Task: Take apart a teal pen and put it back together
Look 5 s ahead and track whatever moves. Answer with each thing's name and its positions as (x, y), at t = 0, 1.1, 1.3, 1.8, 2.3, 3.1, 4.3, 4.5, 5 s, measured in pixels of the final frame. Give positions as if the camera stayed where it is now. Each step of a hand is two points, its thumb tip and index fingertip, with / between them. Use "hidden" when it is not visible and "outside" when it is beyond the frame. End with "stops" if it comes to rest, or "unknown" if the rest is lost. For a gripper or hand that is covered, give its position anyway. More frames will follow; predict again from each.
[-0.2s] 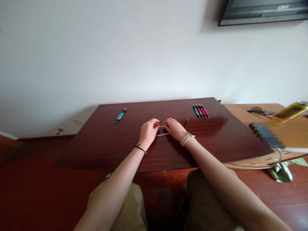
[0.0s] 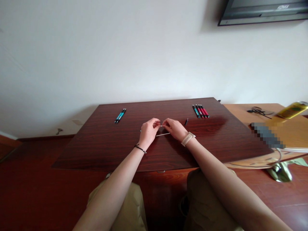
teal pen barrel: hidden (154, 127) (155, 123) (161, 124) (159, 122) (143, 124) (161, 132) (162, 132) (155, 127)
small white pen click mechanism: (162, 126) (164, 120) (163, 118) (164, 119) (166, 129) hidden (166, 126) (164, 127) hidden
left hand: (159, 126)/(161, 123) (155, 128)/(156, 127) (158, 125)/(159, 125) (162, 127)/(164, 126) (161, 126)/(163, 124) (145, 127)/(147, 125) (162, 136)/(163, 139) (163, 137)/(164, 139) (157, 130)/(161, 127)
right hand: (164, 125)/(163, 126) (166, 119)/(166, 117) (166, 119)/(166, 117) (166, 119)/(165, 118) (170, 118)/(166, 115) (153, 153)/(150, 143) (168, 124)/(167, 124) (167, 127)/(165, 126) (169, 130)/(164, 129)

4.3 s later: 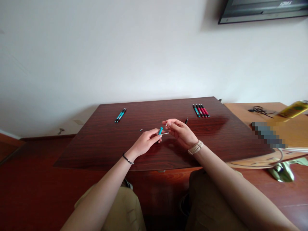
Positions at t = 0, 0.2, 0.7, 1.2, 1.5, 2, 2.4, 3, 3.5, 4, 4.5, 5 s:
teal pen barrel: (160, 132) (162, 132) (155, 126) (140, 122) (140, 127) (149, 134) (149, 134) (153, 134) (154, 135) (158, 135) (161, 130) (159, 131)
thin white ink refill: (165, 133) (165, 133) (165, 133) (165, 134) (165, 133) (161, 132) (160, 132) (160, 134) (161, 134) (163, 133) (166, 127) (166, 128)
black pen grip with tip: (186, 121) (186, 121) (186, 121) (186, 121) (186, 121) (186, 121) (186, 121) (186, 121) (186, 121) (186, 121) (182, 120) (177, 120)
left hand: (162, 135)/(163, 139) (163, 136)/(164, 139) (157, 129)/(161, 127) (142, 124)/(145, 122) (142, 128)/(145, 125) (150, 135)/(154, 133) (150, 135)/(155, 133) (156, 136)/(160, 134) (157, 136)/(161, 135) (161, 137)/(164, 137) (164, 131)/(168, 133) (163, 131)/(167, 133)
right hand: (168, 124)/(167, 124) (166, 127)/(165, 125) (168, 130)/(164, 129) (170, 131)/(170, 133) (170, 131)/(171, 133) (167, 131)/(168, 132) (166, 131)/(167, 134) (164, 133)/(164, 129) (165, 132)/(167, 131) (165, 132)/(166, 126) (183, 118)/(185, 111) (181, 118)/(178, 119)

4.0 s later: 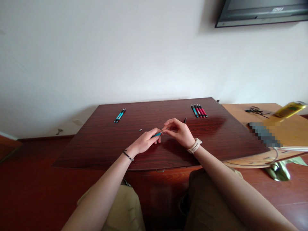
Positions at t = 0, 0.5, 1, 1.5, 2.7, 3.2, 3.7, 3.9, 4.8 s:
teal pen barrel: (157, 135) (160, 130) (158, 131) (158, 131) (158, 132) (159, 132) (158, 132) (158, 133) (164, 125)
thin white ink refill: (162, 132) (165, 126) (165, 127) (165, 127) hidden hidden hidden hidden hidden
black pen grip with tip: (185, 120) (180, 120) (176, 120) (175, 121) (168, 130) (170, 131) (169, 130) (168, 132) (176, 121)
left hand: (160, 137)/(163, 137) (163, 131)/(167, 133) (162, 131)/(166, 133) (162, 131)/(166, 133) (164, 134)/(161, 133) (165, 134)/(162, 133) (165, 134)/(162, 133) (164, 134)/(163, 133) (143, 132)/(145, 128)
right hand: (164, 132)/(165, 126) (182, 118)/(184, 111) (179, 117)/(177, 119) (178, 118)/(176, 120) (169, 130)/(170, 132) (168, 131)/(169, 135) (167, 132)/(168, 134) (167, 128)/(172, 138) (173, 122)/(174, 122)

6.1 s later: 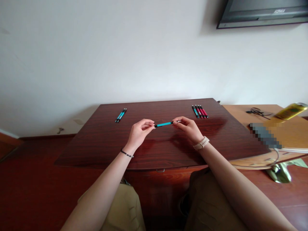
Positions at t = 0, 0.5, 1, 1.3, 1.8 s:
small silver pen button cap: (154, 126) (156, 132) (153, 125) stops
left hand: (155, 128)/(154, 123) (155, 134)/(158, 130) (154, 126)/(153, 125) stops
right hand: (174, 123)/(174, 121) (174, 126)/(172, 125) (175, 122)/(175, 127) (174, 125)/(174, 125) (174, 124)/(174, 128)

